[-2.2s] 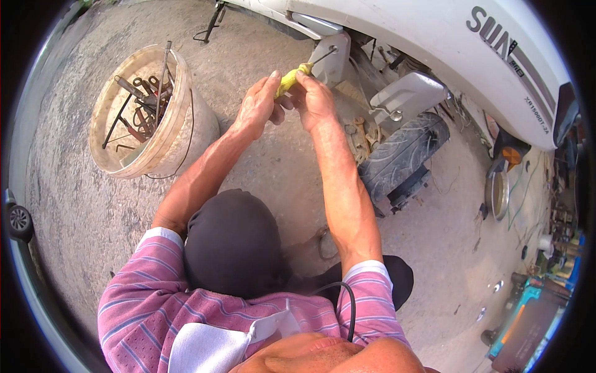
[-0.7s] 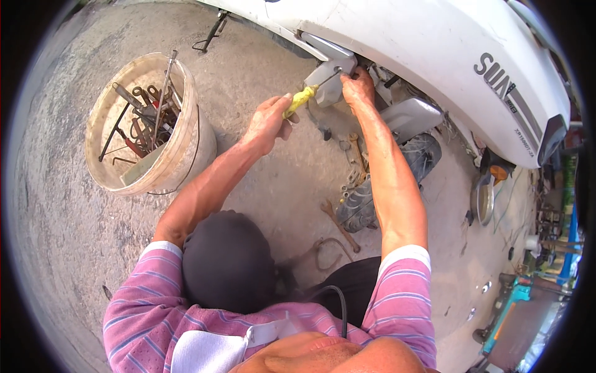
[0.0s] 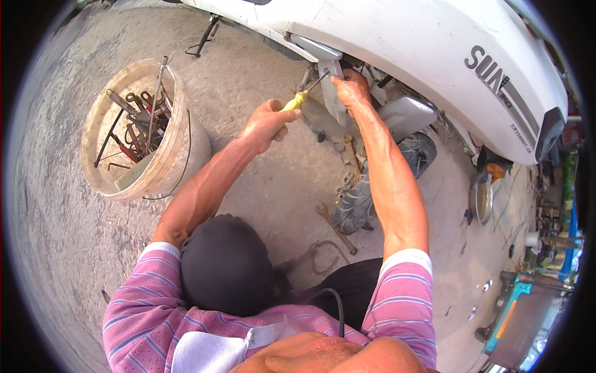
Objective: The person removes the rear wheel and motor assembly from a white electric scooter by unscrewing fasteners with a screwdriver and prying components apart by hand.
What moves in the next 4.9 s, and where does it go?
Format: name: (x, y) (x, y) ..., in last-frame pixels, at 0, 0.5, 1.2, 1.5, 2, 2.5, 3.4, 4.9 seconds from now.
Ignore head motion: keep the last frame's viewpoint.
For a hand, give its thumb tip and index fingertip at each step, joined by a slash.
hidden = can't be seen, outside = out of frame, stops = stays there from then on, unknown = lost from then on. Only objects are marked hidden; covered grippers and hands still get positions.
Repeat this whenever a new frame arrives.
yellow-handled screwdriver: (297, 100) (295, 99) (295, 108) (286, 118) (243, 161) (236, 166) (233, 174) (238, 179)
small gray side cover panel: (332, 91) (335, 91) (333, 93) (320, 105) (263, 125) (260, 152) stops
gray motor cable: hidden hidden hidden hidden hidden (340, 70) (314, 82) (358, 123)
left hand: (294, 104)/(292, 112) (292, 100)/(290, 110) (293, 103)/(296, 116) (287, 121)/(286, 129) (248, 167)/(247, 172) (245, 171)/(244, 175) (241, 180)/(237, 181) (228, 178)/(220, 170)
right hand: (331, 77)/(336, 75) (332, 79)/(337, 74) (332, 81)/(334, 76) (320, 94)/(323, 86) (272, 136)/(273, 129) (327, 83)/(346, 72) (310, 110)/(323, 100) (378, 171)/(371, 158)

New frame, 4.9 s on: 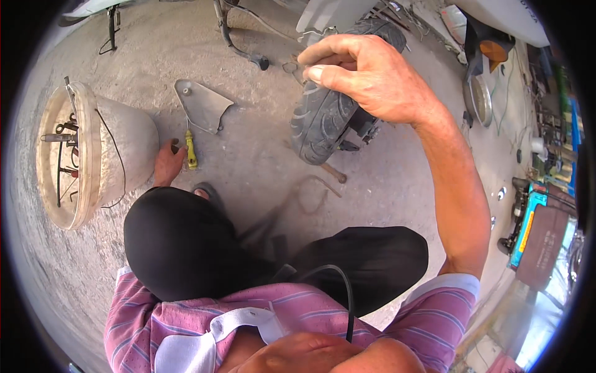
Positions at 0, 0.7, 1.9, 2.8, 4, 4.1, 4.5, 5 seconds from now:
scooter wheel with hub motor and black tire: (337, 107) (366, 98) (356, 100) (364, 102) (372, 105) stops
round gray drum brake plate with lever: (361, 129) (374, 109) (379, 112) (365, 105) (366, 109) (370, 110) (382, 113) (379, 112)
left hand: (184, 147)/(176, 141) (373, 62)/(333, 18) unknown
right hand: (314, 71)/(307, 60) (383, 129)/(389, 115) (375, 116)/(360, 126) (351, 136)/(356, 127) (346, 134)/(342, 138) (344, 134)/(338, 141) (363, 130)/(403, 100) (359, 131)/(397, 85)

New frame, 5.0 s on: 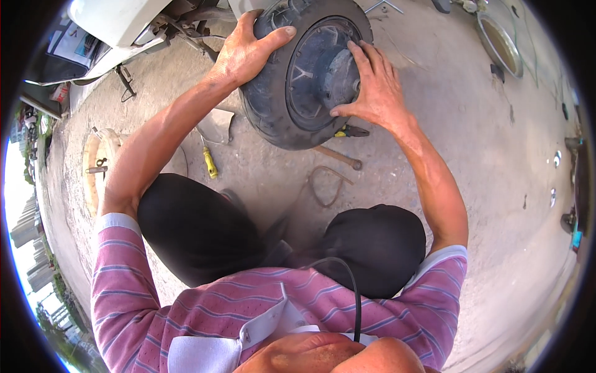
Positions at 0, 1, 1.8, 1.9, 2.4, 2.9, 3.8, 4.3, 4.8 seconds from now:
scooter wheel with hub motor and black tire: (305, 72) (306, 75) (305, 73) (306, 73) (312, 74) (333, 81) (342, 81) (338, 81) (336, 80)
round gray drum brake plate with lever: (346, 79) (347, 78) (348, 79) (348, 79) (353, 82) (369, 92) (382, 96) (389, 99) (450, 130)
left hand: (291, 33)/(258, 13) (286, 31)/(259, 13) (283, 26)/(260, 12) (282, 26)/(258, 13) (286, 31)/(256, 14) (313, 44)/(272, 15) (328, 36)/(281, 8) (324, 32)/(281, 6) (320, 35)/(273, 9)
right hand: (340, 107)/(354, 43) (352, 78)/(362, 76) (350, 86)/(374, 64) (349, 88)/(373, 59) (354, 89)/(377, 66) (367, 101)/(382, 76) (377, 101)/(393, 65) (386, 106)/(401, 75) (451, 131)/(468, 122)

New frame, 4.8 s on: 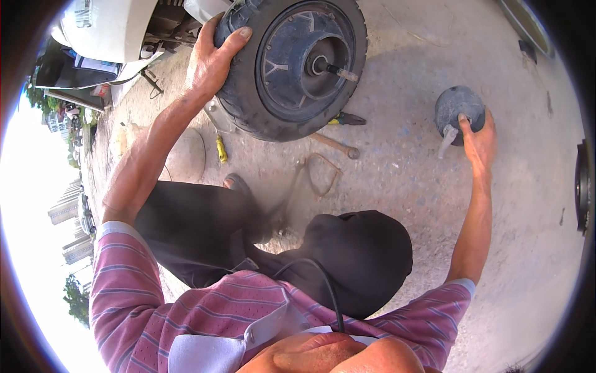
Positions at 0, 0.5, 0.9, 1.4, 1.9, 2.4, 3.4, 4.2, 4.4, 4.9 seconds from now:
scooter wheel with hub motor and black tire: (292, 65) (293, 68) (298, 68) (302, 54) (348, 79) (356, 76) (374, 78) (423, 105) (411, 105) (414, 102)
round gray drum brake plate with lever: (459, 114) (469, 119) (471, 123) (474, 119) stops
gray motor cable: hidden hidden hidden (240, 34) (240, 34) (291, 31) (240, 65) (317, 34) (310, 32) (310, 32)
left hand: (248, 29)/(223, 15) (253, 31)/(226, 13) (256, 26)/(227, 10) (323, 53)/(272, 2) (332, 41)/(334, 19) (284, 21)/(304, 30) (274, 51)/(285, 46) (327, 50)/(343, 45) (341, 72)/(346, 67) (350, 80)/(343, 81)
right hand: (465, 116)/(488, 106) (472, 117)/(494, 121) (481, 123)/(501, 125) (410, 4)/(413, 8) outside outside (394, 0)/outside (479, 75)/(487, 70) (480, 73)/(490, 80) (476, 81)/(484, 91)

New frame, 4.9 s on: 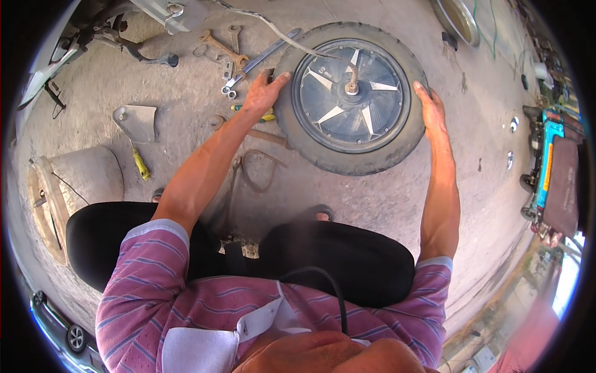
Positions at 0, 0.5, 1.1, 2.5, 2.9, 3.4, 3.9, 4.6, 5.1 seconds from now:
scooter wheel with hub motor and black tire: (351, 97) (347, 98) (349, 97) (278, 37) (274, 36) (297, 40) (294, 55) (286, 127) (341, 125)
left hand: (286, 75)/(272, 73) (285, 76)/(270, 74) (290, 74)/(267, 73) (257, 17)/outside (258, 22)/outside (243, 51)/outside (221, 100)/(259, 19) (219, 179)/(211, 92) (292, 179)/(262, 118)
right hand: (415, 84)/(415, 87) (414, 91)/(412, 90) (417, 90)/(414, 90) (368, 27)/(361, 26) (315, 14)/(323, 17) (384, 14)/(378, 10) (365, 27)/(345, 28) (407, 105)/(379, 90) (430, 67)/(403, 77)

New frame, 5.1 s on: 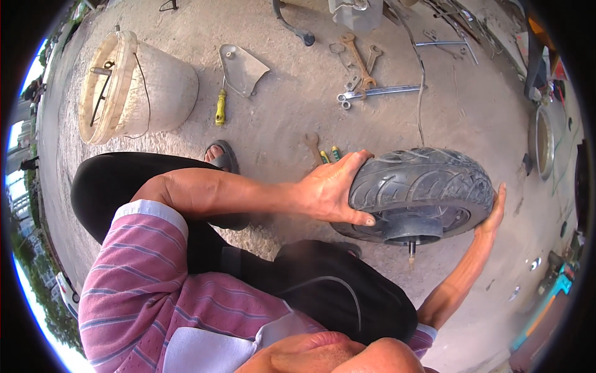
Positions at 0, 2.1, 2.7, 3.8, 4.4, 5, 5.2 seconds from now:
scooter wheel with hub motor and black tire: (416, 194) (394, 167) (394, 168) (394, 168) (394, 168) hidden hidden
left hand: (365, 220)/(368, 153) (382, 132)/(382, 84) (95, 167)/(97, 153) (532, 313)/(520, 326) unknown
right hand: (503, 187)/(480, 181) (460, 158)/(459, 159) (307, 349)/(300, 349) outside (514, 369)/(515, 367) (532, 338)/(529, 336) unknown

